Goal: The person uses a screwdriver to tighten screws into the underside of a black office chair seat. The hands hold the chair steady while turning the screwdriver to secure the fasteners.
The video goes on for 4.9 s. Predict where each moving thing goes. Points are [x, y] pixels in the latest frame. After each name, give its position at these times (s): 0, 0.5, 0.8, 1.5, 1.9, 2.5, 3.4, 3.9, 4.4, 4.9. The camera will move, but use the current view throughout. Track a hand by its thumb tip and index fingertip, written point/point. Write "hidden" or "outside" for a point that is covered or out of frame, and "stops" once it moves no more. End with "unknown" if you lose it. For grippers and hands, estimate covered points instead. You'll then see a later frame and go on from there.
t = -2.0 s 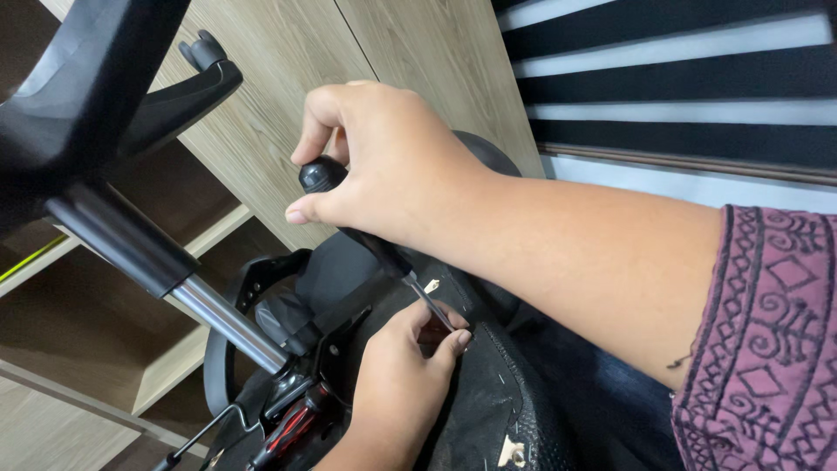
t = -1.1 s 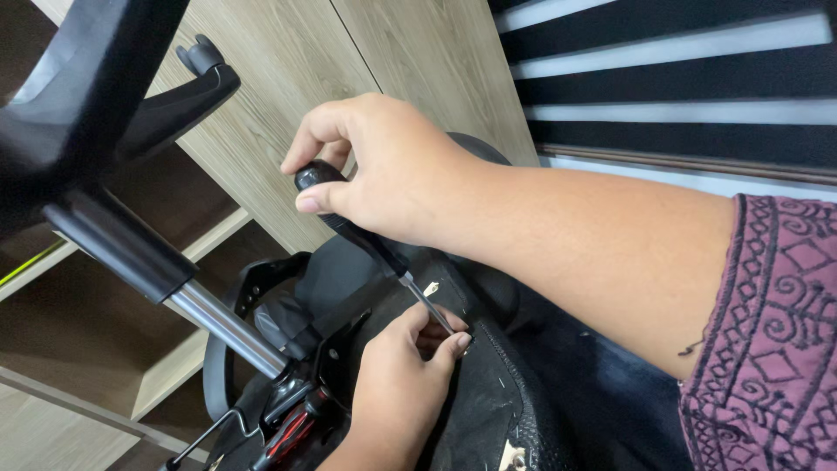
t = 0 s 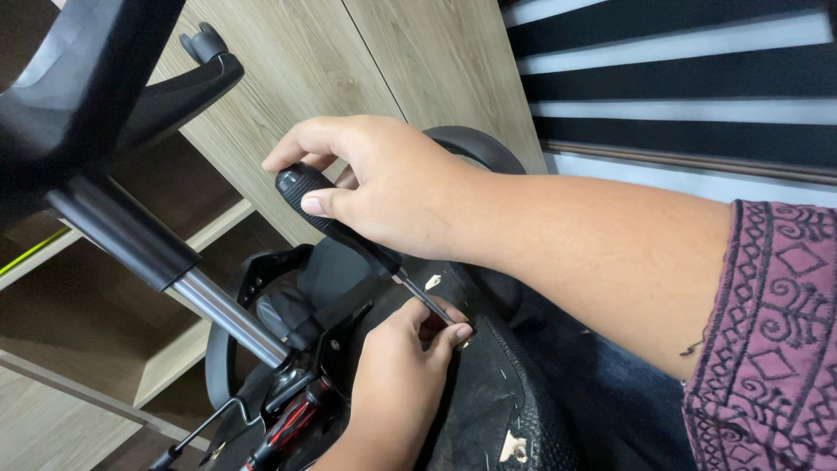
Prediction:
black-handled screwdriver: [368, 247] [377, 245] [381, 256] [377, 241] [372, 245] [378, 243] [381, 247] [346, 224] [365, 241] [376, 239]
left hand: [467, 328]/[458, 317] [468, 333]/[460, 324] [468, 333]/[459, 323] [460, 329]/[454, 318] [455, 331]/[451, 320] [438, 327]/[444, 314] [458, 328]/[445, 320] [456, 327]/[448, 319] [459, 330]/[447, 321] [462, 335]/[450, 331]
right hand: [309, 205]/[270, 169] [317, 205]/[298, 168] [299, 220]/[292, 171] [299, 189]/[293, 157] [301, 179]/[282, 162] [305, 196]/[306, 164] [324, 225]/[295, 156] [319, 238]/[271, 168] [287, 170]/[267, 149] [304, 173]/[306, 153]

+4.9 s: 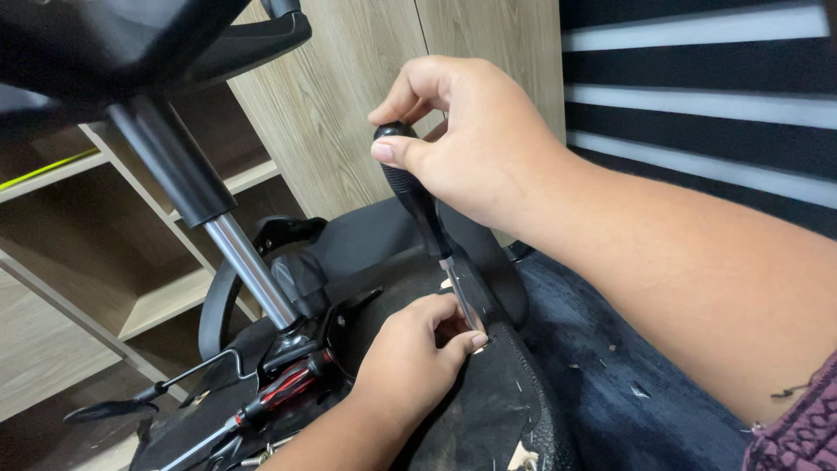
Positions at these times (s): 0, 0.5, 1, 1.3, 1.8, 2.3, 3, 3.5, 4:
black-handled screwdriver: [430, 228] [419, 229] [423, 230] [425, 229] [437, 212] [422, 214] [404, 251] stops
left hand: [481, 343]/[469, 336] [481, 339]/[468, 331] [481, 342]/[467, 332] [483, 341]/[467, 330] [446, 398]/[447, 361] [360, 438]/[358, 383] [319, 438]/[308, 426] [327, 453]/[333, 434] [322, 438]/[315, 414]
right hand: [380, 148]/[385, 129] [363, 152]/[353, 124] [366, 160]/[374, 132] [367, 161]/[378, 132] [407, 205]/[402, 113] [396, 187]/[410, 72] [371, 226]/[372, 126] [374, 221]/[379, 123] [372, 219]/[377, 122]

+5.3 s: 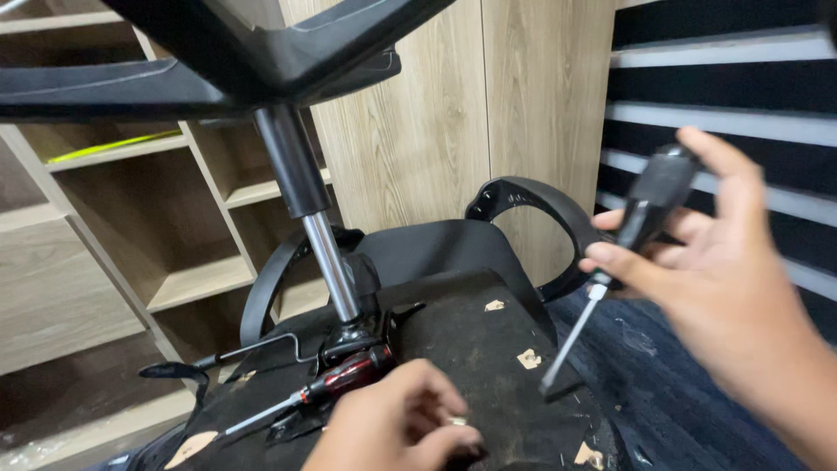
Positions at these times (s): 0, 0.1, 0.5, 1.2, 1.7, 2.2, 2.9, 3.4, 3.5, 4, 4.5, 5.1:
black-handled screwdriver: [623, 251] [647, 248] [622, 262] [611, 267] [610, 262] [674, 241] [661, 283] [612, 255] [594, 259] [587, 260] [581, 274] [592, 279]
metal screw: [459, 424] [497, 423] [570, 426] [589, 456] [603, 455] [584, 462] [576, 452] [578, 451] [578, 449] [574, 451] [585, 464] [584, 470]
left hand: [465, 439]/[449, 412] [506, 439]/[485, 418] [576, 428]/[551, 410] [593, 452]/[572, 442] outside/[586, 461] [580, 452]/[557, 425] [570, 436]/[575, 430] [567, 436]/[576, 424] [566, 435]/[574, 425] [564, 435]/[574, 429] [569, 438]/[568, 430] [571, 440]/[568, 444]
right hand: [608, 252]/[689, 131] [638, 246]/[727, 128] [608, 266]/[679, 148] [591, 271]/[662, 151] [593, 271]/[662, 148] [655, 239]/[779, 97] [636, 277]/[764, 124] [588, 236]/[701, 82] [573, 240]/[661, 98] [556, 251]/[624, 107] [535, 265]/[588, 104] [613, 150]/[587, 116]

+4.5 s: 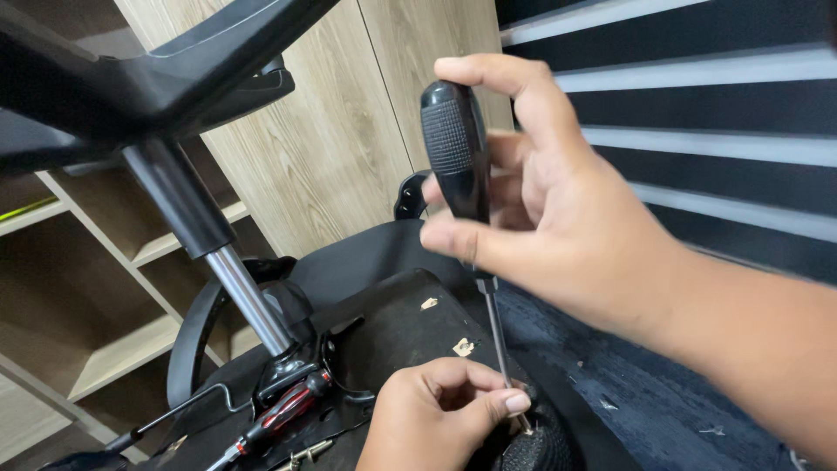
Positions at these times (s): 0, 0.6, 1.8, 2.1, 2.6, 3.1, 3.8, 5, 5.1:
black-handled screwdriver: [475, 238] [489, 241] [463, 243] [465, 237] [473, 235] [481, 302] [497, 316] [505, 236] [514, 243]
metal screw: [523, 416] [523, 422] [517, 415] [518, 412] [518, 408] [518, 427] [532, 439] [536, 415] [539, 412]
left hand: [517, 397]/[516, 390] [519, 399]/[518, 403] [509, 393]/[508, 390] [517, 407]/[511, 399] [514, 437]/[428, 275] outside [247, 103]/[340, 48] [529, 454]/[397, 278] outside/[407, 322]
right hand: [431, 239]/[445, 76] [475, 115]/[452, 89] [414, 146]/[401, 98] [417, 134]/[411, 97] [429, 135]/[418, 83] [433, 157]/[409, 116] [459, 154]/[438, 115] [492, 180]/[484, 145] [501, 200]/[487, 146]

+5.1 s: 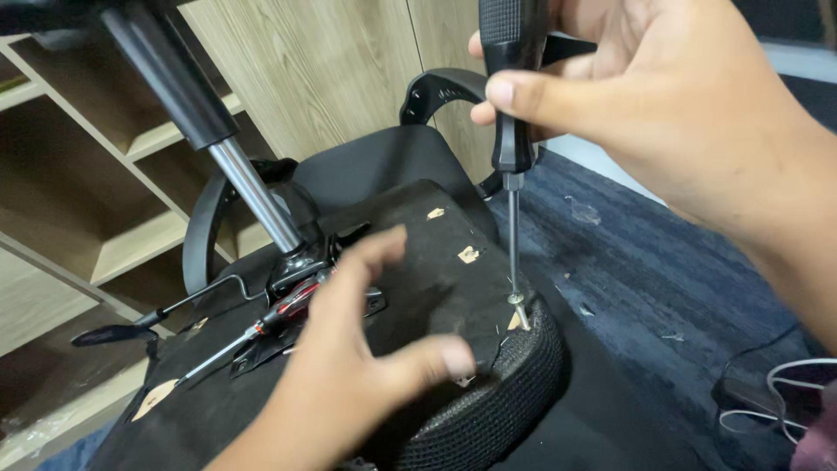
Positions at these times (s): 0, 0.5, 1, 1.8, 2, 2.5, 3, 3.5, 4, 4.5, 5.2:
black-handled screwdriver: [513, 131] [536, 126] [517, 131] [516, 139] [528, 135] [537, 140] [543, 144] [544, 141] [544, 120] [539, 123] [506, 141]
metal screw: [521, 311] [532, 305] [531, 315] [519, 315] [520, 315] [514, 316] [514, 317] [515, 317] [514, 307] [510, 306] [504, 317]
left hand: [491, 369]/[400, 228] [520, 451]/[436, 296] [530, 440]/[445, 295] [525, 424]/[447, 290] [525, 419]/[448, 287] [520, 423]/[447, 292] outside/[487, 300] outside/[562, 333] outside/[581, 313] outside/[576, 324] [498, 325]/[501, 297]
right hand: [500, 74]/[490, 5] [522, 76]/[507, 45] [506, 108]/[501, 26] [508, 119]/[515, 24] [514, 117]/outside [528, 121]/outside [542, 119]/outside [545, 113]/outside [545, 91]/outside [533, 100]/outside [526, 19]/outside

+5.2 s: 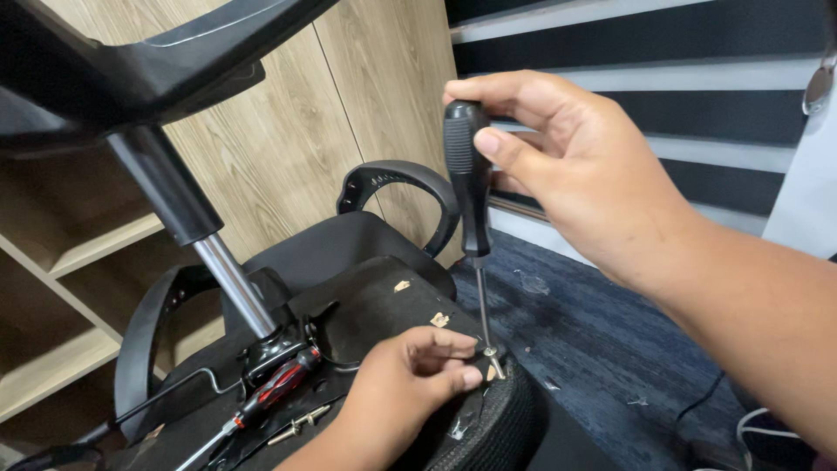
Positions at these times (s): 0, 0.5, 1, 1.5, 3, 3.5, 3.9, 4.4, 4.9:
black-handled screwdriver: [475, 222] [464, 228] [473, 228] [468, 227] [469, 226] [470, 228] [456, 220] [445, 240] [452, 253]
metal screw: [496, 362] [497, 367] [494, 363] [496, 367] [489, 366] [489, 372] [491, 367] [497, 400] [515, 404]
left hand: [474, 377]/[471, 351] [500, 365]/[490, 365] [500, 371]/[501, 362] [492, 363]/[491, 359] [486, 366]/[486, 364] [482, 365]/[482, 358] [489, 361]/[488, 354] [496, 390]/[490, 384] [519, 397]/[508, 393]
right hand: [481, 141]/[451, 97] [459, 146]/[430, 103] [440, 167]/[440, 109] [442, 146]/[428, 104] [465, 136]/[453, 110] [470, 147]/[451, 105] [428, 143]/[409, 98] [400, 162]/[390, 120] [414, 151]/[388, 135]

